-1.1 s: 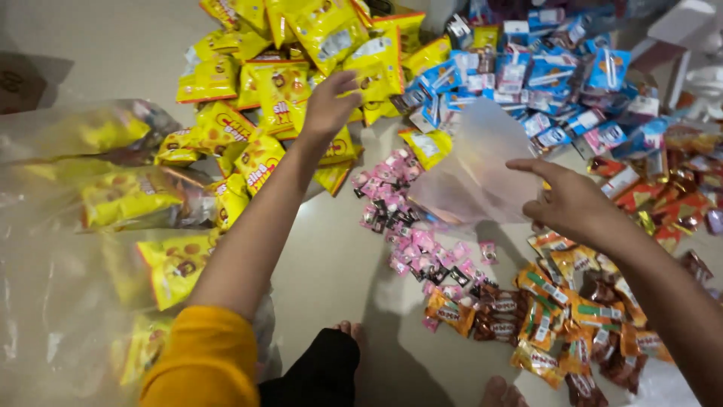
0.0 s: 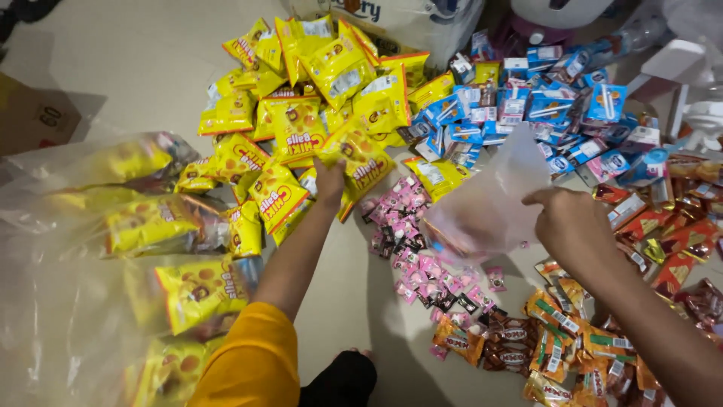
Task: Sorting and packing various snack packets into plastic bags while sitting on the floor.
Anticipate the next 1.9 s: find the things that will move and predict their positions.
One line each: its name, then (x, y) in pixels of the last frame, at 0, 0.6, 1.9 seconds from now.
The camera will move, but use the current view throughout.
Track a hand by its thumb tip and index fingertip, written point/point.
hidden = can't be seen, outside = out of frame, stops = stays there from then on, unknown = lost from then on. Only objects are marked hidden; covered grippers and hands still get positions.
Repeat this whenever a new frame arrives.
translucent plastic bag with snacks: (491, 203) (481, 226) (485, 210)
yellow Chiki Balls packet: (358, 162) (542, 124) hidden
left hand: (343, 158)/(319, 154) (479, 161)/(459, 118) (425, 195)/(422, 194)
right hand: (564, 222)/(526, 205) (538, 204)/(539, 190) (558, 208)/(542, 167)

